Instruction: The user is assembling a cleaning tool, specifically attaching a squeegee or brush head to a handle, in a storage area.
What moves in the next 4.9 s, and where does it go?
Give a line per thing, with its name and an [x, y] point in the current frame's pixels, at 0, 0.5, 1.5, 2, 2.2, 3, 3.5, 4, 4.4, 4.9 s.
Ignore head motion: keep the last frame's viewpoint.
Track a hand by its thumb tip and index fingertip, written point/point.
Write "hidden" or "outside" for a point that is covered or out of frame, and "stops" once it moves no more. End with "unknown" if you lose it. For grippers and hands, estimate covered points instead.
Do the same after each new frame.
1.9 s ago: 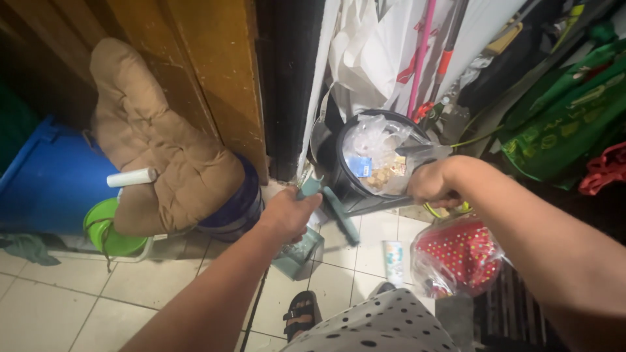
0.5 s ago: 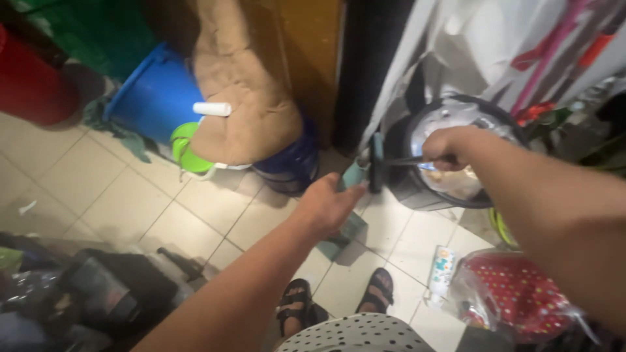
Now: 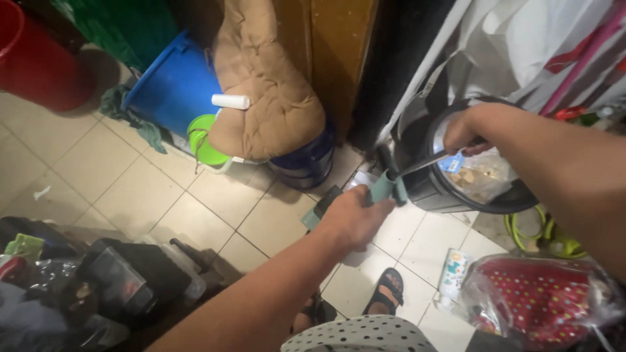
teal broom with metal handle: [411, 169] [407, 162] [417, 224] [417, 223] [421, 240] [430, 222] [423, 229] [450, 250] [478, 264] [490, 279]
teal long-handled dustpan: [331, 207] [345, 205] [383, 246] [385, 252] [382, 249] [392, 251] [391, 251] [398, 243] [408, 232] [409, 232]
left hand: [393, 201]/[371, 200] [401, 206]/[384, 207] [393, 212]/[380, 221] [396, 220]/[386, 229] [395, 219]/[385, 226] [414, 228]/[396, 229] [411, 224]/[397, 226] [410, 202]/[388, 193] [419, 173]/[388, 153] [437, 169]/[405, 163]
right hand: [454, 156]/[462, 154] [444, 166]/[448, 171] [520, 250]/[481, 233] [484, 264]/[461, 244] [493, 291]/[486, 264] [472, 270]/[462, 258] [473, 282]/[462, 262] [524, 321]/[507, 300] [543, 325]/[522, 308] [577, 334]/[534, 302]

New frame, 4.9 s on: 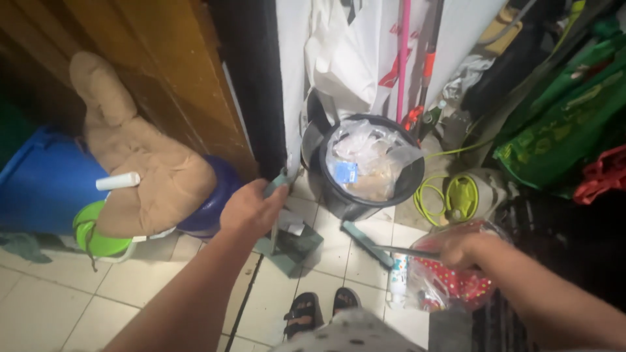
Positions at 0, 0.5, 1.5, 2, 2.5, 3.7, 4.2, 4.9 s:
teal broom with metal handle: [386, 248] [384, 244] [387, 239] [389, 246] [388, 247] [324, 233] [349, 235] [353, 218]
teal long-handled dustpan: [290, 242] [277, 229] [270, 218] [273, 224] [272, 226] [277, 233] [287, 235] [286, 238]
left hand: [285, 184]/[267, 189] [283, 172]/[272, 173] [285, 163]/[275, 166] [285, 167]/[276, 165] [283, 168]/[273, 170] [280, 179]/[266, 179] [282, 181]/[268, 184] [275, 190]/[258, 187]
right hand: [449, 260]/[420, 250] [458, 261]/[455, 268] [462, 248]/[454, 248] [457, 256]/[461, 260] [462, 258]/[455, 262] [383, 244]/[380, 244] [394, 257]/[383, 249] [417, 243]/[404, 226]

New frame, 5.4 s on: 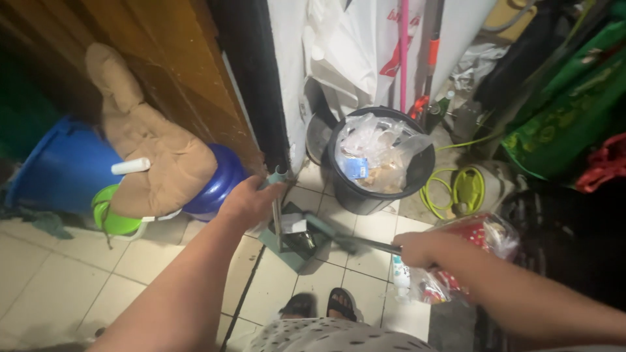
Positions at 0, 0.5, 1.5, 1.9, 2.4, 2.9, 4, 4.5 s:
teal broom with metal handle: [352, 240] [363, 241] [353, 256] [364, 256] [408, 260] [424, 227] [441, 219] [436, 223]
teal long-handled dustpan: [293, 237] [293, 245] [285, 252] [296, 245] [305, 252] [332, 244] [360, 238] [367, 238]
left hand: [281, 186]/[263, 184] [294, 191]/[283, 192] [287, 199]/[275, 201] [292, 197]/[281, 196] [313, 199]/[301, 198] [333, 193]/[318, 192] [363, 192]/[347, 192] [372, 193]/[357, 188]
right hand: [412, 256]/[395, 250] [441, 265]/[418, 258] [430, 282]/[406, 270] [448, 291]/[433, 288] [489, 305]/[478, 310] [465, 269]/[468, 280] [480, 265]/[472, 267] [462, 255]/[464, 264]

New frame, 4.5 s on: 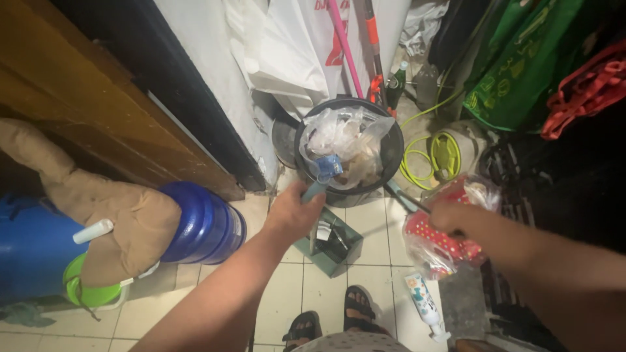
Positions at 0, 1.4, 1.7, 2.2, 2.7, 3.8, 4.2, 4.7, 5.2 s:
teal broom with metal handle: [406, 198] [392, 186] [389, 200] [379, 223] [384, 235] [387, 284] [420, 289] [423, 307] outside
teal long-handled dustpan: [328, 242] [312, 248] [318, 248] [307, 253] [314, 275] [333, 308] [371, 289] [383, 280] [373, 277]
left hand: [321, 196]/[308, 193] [303, 207]/[291, 206] [309, 208]/[296, 207] [303, 209]/[294, 206] [311, 232]/[299, 226] [347, 329]/[333, 307] [373, 321]/[358, 297] [392, 330]/[377, 306] [385, 314]/[370, 291]
right hand: [436, 224]/[441, 232] [434, 218]/[435, 223] [416, 227]/[417, 233] [433, 239]/[438, 244] [425, 254]/[428, 260] [482, 329]/[470, 313] outside/[489, 337] outside outside

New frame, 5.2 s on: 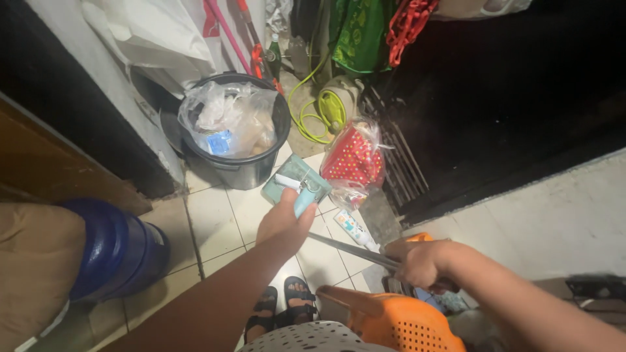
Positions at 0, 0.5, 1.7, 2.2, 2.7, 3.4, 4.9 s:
teal broom with metal handle: [337, 244] [348, 199] [312, 258] [309, 263] [338, 224] [320, 234] [319, 244]
left hand: [314, 208]/[298, 200] [294, 201]/[280, 192] [299, 192]/[283, 190] [298, 193]/[281, 190] [292, 193]/[275, 192] [288, 195]/[271, 195] [291, 190]/[274, 188]
right hand: [399, 277]/[395, 272] [393, 250]/[397, 229] [395, 310]/[375, 296] [407, 307]/[382, 285] [402, 278]/[385, 252] [390, 266]/[380, 261] [414, 288]/[390, 267]

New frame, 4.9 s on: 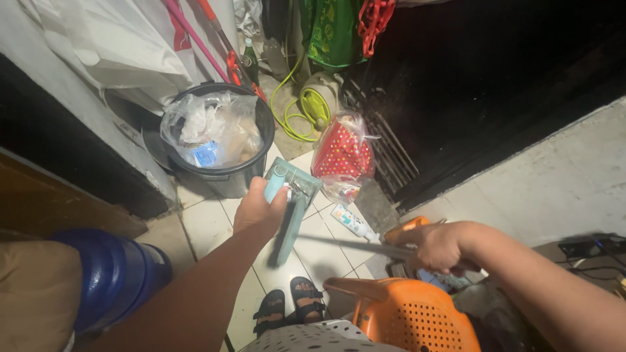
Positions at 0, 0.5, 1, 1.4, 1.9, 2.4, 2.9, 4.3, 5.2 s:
teal broom with metal handle: [321, 240] [320, 223] [299, 285] [314, 270] [316, 240] [322, 221] [334, 227] [314, 236] [320, 216]
teal long-handled dustpan: [291, 188] [291, 185] [288, 190] [293, 189] [292, 189] [291, 188] [290, 192] [275, 225] [281, 193]
left hand: [286, 190]/[269, 191] [292, 195]/[276, 196] [289, 192]/[272, 191] [289, 191]/[272, 192] [287, 189]/[271, 191] [285, 188]/[270, 189] [282, 189]/[267, 187] [269, 182]/[255, 180] [272, 183]/[257, 189]
right hand: [418, 269]/[392, 252] [389, 256]/[377, 250] [381, 298]/[367, 297] [393, 295]/[373, 282] [394, 255]/[386, 256] [398, 247]/[384, 245] [409, 252]/[388, 241] [381, 239]/[376, 240] [384, 230]/[377, 223]

